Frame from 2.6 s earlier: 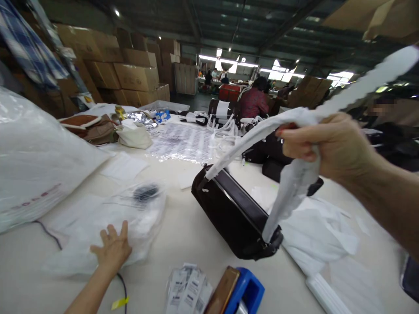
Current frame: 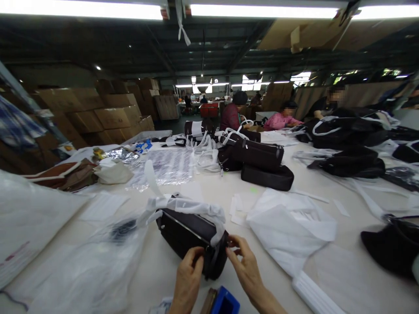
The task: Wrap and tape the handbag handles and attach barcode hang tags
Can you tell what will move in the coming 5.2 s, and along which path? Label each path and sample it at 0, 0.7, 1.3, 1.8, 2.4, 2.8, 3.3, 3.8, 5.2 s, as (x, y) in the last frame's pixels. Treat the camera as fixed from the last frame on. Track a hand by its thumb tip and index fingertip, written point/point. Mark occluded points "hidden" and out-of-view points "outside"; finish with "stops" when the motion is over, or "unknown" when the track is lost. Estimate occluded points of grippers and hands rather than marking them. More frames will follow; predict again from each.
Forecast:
black handbag with white-wrapped handles: (191, 237) (194, 234) (200, 231) (201, 231) (200, 230) (200, 229) (196, 228) (195, 226) hidden
left hand: (201, 257)/(206, 252) (227, 263)/(241, 232) (222, 255)/(238, 241) (213, 250)/(232, 235) (224, 257)/(235, 246) (225, 258)/(236, 243) (245, 253)/(244, 238) (243, 262)/(237, 254) unknown
right hand: (229, 247)/(226, 235) (245, 243)/(239, 237) (255, 249)/(246, 249) (255, 277)/(251, 273) (256, 270)/(250, 269) (253, 257)/(251, 264) (248, 241)/(241, 231) (256, 248)/(249, 246) (242, 224)/(236, 218)

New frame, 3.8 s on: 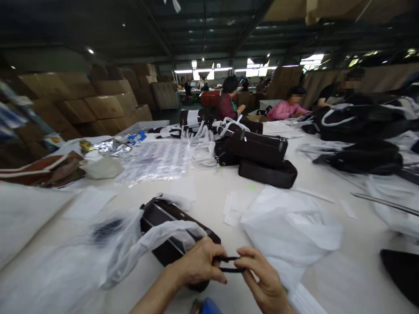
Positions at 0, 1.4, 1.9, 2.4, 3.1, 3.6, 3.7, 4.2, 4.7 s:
small white wrapping strip: hidden (236, 215) (252, 254) (260, 275) (250, 270) (240, 268) (238, 268) (228, 266) (218, 265)
right hand: (247, 268)/(237, 266) (236, 226)/(230, 219) (244, 246)/(241, 247) (255, 275)/(260, 283) (262, 272)/(255, 272) unknown

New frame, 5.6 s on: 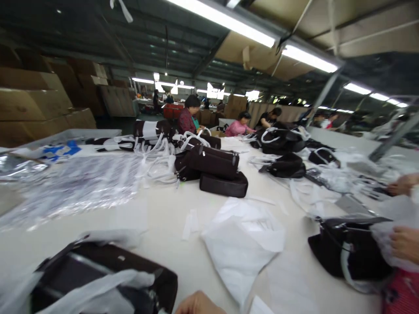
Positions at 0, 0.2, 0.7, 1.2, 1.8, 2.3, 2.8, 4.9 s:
black handbag with white-wrapped handles: hidden hidden hidden outside outside (105, 309) (119, 296) outside
right hand: (198, 266)/(195, 269) (242, 234)/(234, 231) (415, 270)/outside outside outside (264, 268)/(252, 262) outside outside

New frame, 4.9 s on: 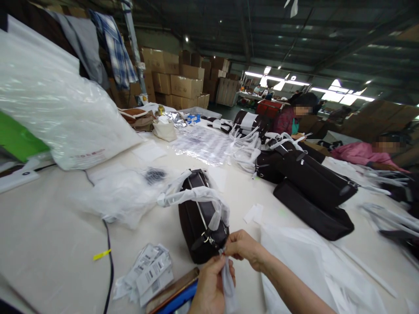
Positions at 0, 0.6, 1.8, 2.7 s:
small white wrapping strip: (228, 281) (227, 280) (221, 272) (212, 276)
right hand: (227, 254)/(229, 253) (227, 254)/(226, 254) (222, 255)/(228, 254) (206, 298)/(210, 284)

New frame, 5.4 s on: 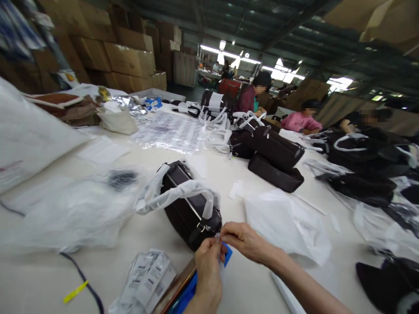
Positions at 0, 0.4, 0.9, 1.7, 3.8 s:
small white wrapping strip: (220, 258) (217, 243) (218, 242) (225, 257) (212, 262)
right hand: (223, 238)/(221, 246) (219, 237)/(218, 244) (219, 237)/(223, 227) (228, 237)/(225, 228) outside

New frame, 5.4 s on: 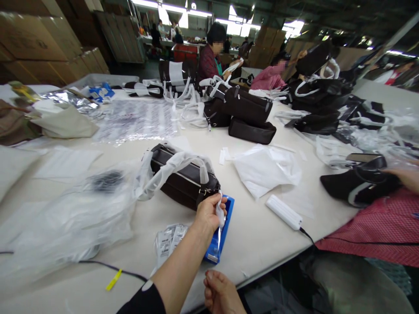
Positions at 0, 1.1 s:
black handbag with white-wrapped handles: (183, 177) (194, 180)
small white wrapping strip: (220, 214) (235, 204)
left hand: (218, 191)/(222, 193) (227, 192)/(224, 192)
right hand: (207, 269)/(209, 276) (226, 189)/(231, 192)

